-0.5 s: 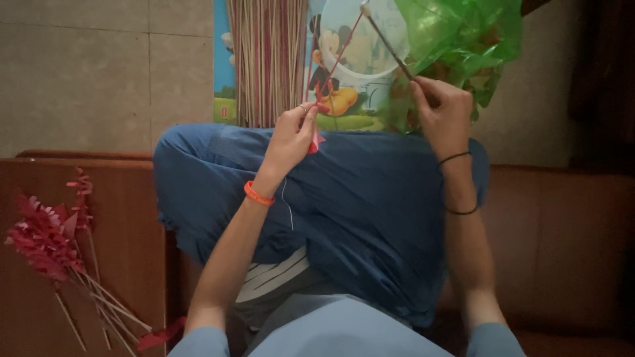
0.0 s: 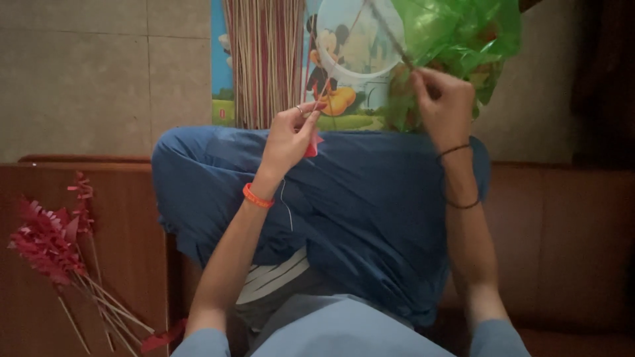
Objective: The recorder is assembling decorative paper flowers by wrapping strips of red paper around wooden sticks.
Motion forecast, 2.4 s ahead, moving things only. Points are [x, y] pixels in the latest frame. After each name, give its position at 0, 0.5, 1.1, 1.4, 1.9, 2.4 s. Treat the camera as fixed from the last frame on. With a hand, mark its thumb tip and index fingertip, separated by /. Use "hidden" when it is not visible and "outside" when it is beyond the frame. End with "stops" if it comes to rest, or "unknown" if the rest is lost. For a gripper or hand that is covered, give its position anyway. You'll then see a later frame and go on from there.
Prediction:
dark wooden glue applicator: [393, 40] [391, 49] [387, 61] [381, 52] [388, 64] [395, 44]
right hand: [414, 74]/[417, 69] [411, 89]/[414, 82] [413, 90]/[415, 83] [408, 87]/[410, 80] [412, 98]/[410, 98] [418, 78]/[415, 82]

